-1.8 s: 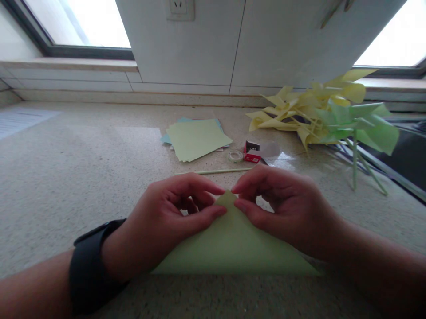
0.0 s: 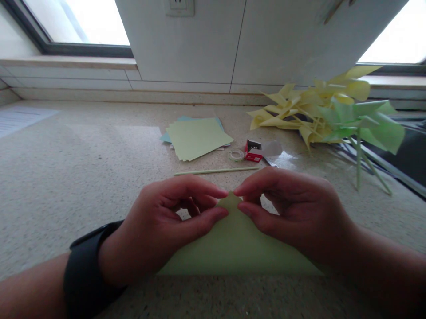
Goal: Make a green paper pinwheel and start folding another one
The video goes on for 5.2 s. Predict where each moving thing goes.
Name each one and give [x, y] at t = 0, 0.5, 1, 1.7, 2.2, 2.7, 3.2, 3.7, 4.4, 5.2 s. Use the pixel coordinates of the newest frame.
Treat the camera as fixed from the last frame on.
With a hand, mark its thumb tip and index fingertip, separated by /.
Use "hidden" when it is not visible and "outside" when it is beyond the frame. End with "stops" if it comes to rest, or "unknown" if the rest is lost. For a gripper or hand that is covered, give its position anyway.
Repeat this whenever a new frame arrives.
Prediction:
light green paper sheet folded into a triangle: [235, 246] [235, 247] [235, 249] [242, 266] [240, 255] [221, 229] [214, 237] [213, 248] [213, 247] [251, 243]
left hand: [222, 211]/[225, 197] [222, 211]/[225, 197] [223, 212]/[227, 199] [229, 217]/[230, 214] [225, 206]/[219, 215] [217, 191]/[210, 200] [215, 192]/[210, 203] [214, 199]/[212, 206] [213, 197]/[213, 207] [212, 187]/[215, 195]
right hand: [239, 207]/[238, 200] [238, 207]/[236, 201] [234, 205]/[237, 207] [235, 217]/[239, 221] [232, 213]/[234, 217] [271, 183]/[256, 172] [201, 316]/[204, 234] outside/[204, 244] outside/[201, 246] [252, 255]/[236, 225]

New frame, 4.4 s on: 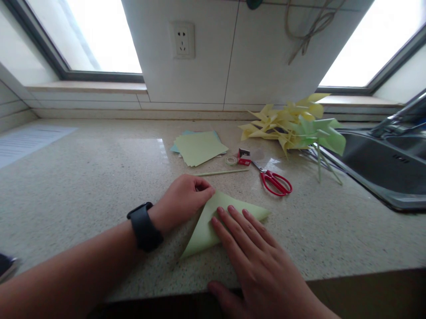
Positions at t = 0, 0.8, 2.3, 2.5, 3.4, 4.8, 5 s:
light green paper sheet folded into a triangle: [220, 222] [243, 205] [230, 187] [232, 188] [271, 217] [272, 246] [273, 247]
left hand: [217, 190]/[217, 198] [220, 177]/[221, 183] [207, 164]/[205, 171] [207, 164]/[206, 172] [233, 197]/[231, 203] [251, 230]/[235, 258] [250, 230]/[235, 257]
right hand: [215, 277]/[212, 220] [243, 210]/[234, 200] [219, 223]/[218, 219] [221, 224]/[220, 221] [260, 205]/[253, 197] [296, 197]/[289, 202] [298, 192]/[291, 198]

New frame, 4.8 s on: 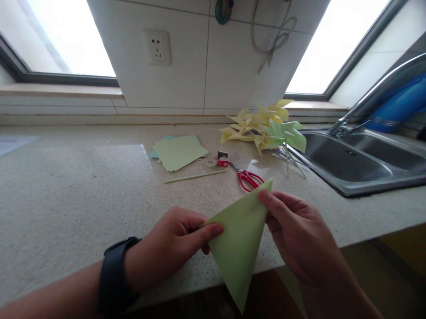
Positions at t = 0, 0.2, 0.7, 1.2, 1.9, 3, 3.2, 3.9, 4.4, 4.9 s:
light green paper sheet folded into a triangle: [240, 239] [241, 240] [240, 242] [239, 241] [232, 219] [214, 193] [213, 192] [214, 195] [218, 232] [217, 233]
left hand: [222, 227]/[210, 256] [221, 227]/[209, 255] [219, 227]/[208, 256] [217, 228]/[202, 255] [213, 211]/[206, 237] [200, 190]/[199, 209] [197, 187]/[198, 203] [200, 188]/[198, 205] [211, 213]/[192, 233] [210, 214]/[191, 234]
right hand: [258, 193]/[254, 197] [259, 188]/[256, 194] [262, 181]/[260, 192] [268, 175]/[267, 180] [237, 209]/[224, 218] [227, 231]/[228, 237] [232, 231]/[233, 233] [244, 256]/[245, 245] [235, 261]/[224, 244] [215, 264]/[216, 215]

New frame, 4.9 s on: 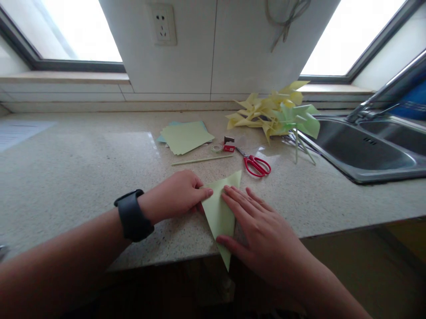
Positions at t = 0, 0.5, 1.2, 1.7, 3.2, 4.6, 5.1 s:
light green paper sheet folded into a triangle: [222, 209] [221, 208] [216, 200] [215, 201] [216, 196] [221, 202] [219, 203]
left hand: [215, 192]/[198, 209] [214, 191]/[198, 208] [209, 185]/[195, 201] [210, 185]/[194, 200] [203, 251]/[204, 218] [202, 250]/[215, 224] [199, 248]/[207, 223]
right hand: [219, 236]/[221, 194] [216, 239]/[222, 189] [208, 252]/[218, 182] [220, 226]/[218, 186] [244, 246]/[250, 198] [219, 259]/[208, 223] [234, 251]/[227, 218]

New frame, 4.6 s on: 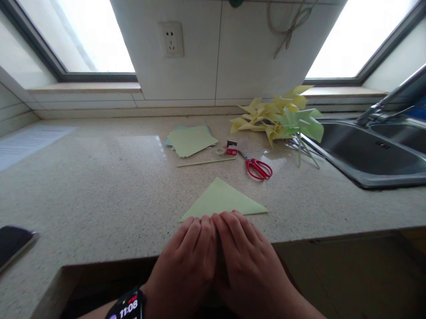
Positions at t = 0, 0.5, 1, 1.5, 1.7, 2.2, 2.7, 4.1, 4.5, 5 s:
light green paper sheet folded into a triangle: [222, 202] [220, 203] [221, 203] [220, 204] [220, 203] [220, 203] [220, 204] [223, 202] [223, 202] [234, 237]
left hand: [203, 247]/[216, 223] [201, 244]/[208, 222] [190, 246]/[194, 233] [186, 251]/[190, 226] [182, 251]/[191, 236] [179, 251]/[186, 237] [184, 250]/[186, 235] [211, 260]/[222, 228] [208, 257]/[220, 226] [207, 267]/[222, 257]
right hand: [218, 255]/[209, 222] [233, 249]/[227, 218] [258, 245]/[258, 214] [234, 259]/[239, 213] [196, 282]/[192, 231] [208, 254]/[204, 224] [246, 245]/[245, 220] [229, 268]/[214, 223] [259, 251]/[249, 213] [246, 251]/[233, 234]

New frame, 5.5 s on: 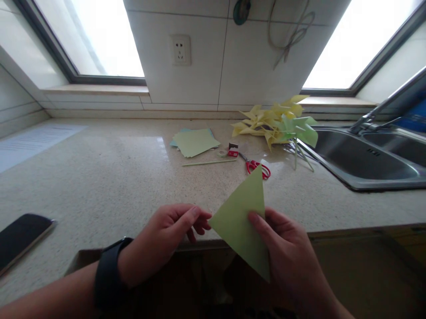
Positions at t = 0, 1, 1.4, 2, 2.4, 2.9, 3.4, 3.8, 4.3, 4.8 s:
light green paper sheet folded into a triangle: [246, 222] [231, 220] [218, 208] [228, 197] [228, 200] [226, 200] [224, 201] [223, 204] [230, 220] [232, 228]
left hand: [201, 206]/[210, 218] [205, 211]/[200, 224] [194, 197]/[190, 199] [209, 242]/[220, 223] [206, 244]/[217, 224] [204, 244]/[213, 224] [197, 243]/[203, 238] [183, 244]/[192, 245] [216, 267]/[211, 277] [203, 192]/[208, 195]
right hand: [250, 215]/[240, 218] [250, 209]/[248, 199] [235, 226]/[226, 217] [226, 239]/[219, 212] [223, 240]/[216, 217] [232, 242]/[228, 218] [256, 221]/[256, 213] [254, 224]/[254, 210] [244, 240]/[230, 234] [255, 238]/[243, 233]

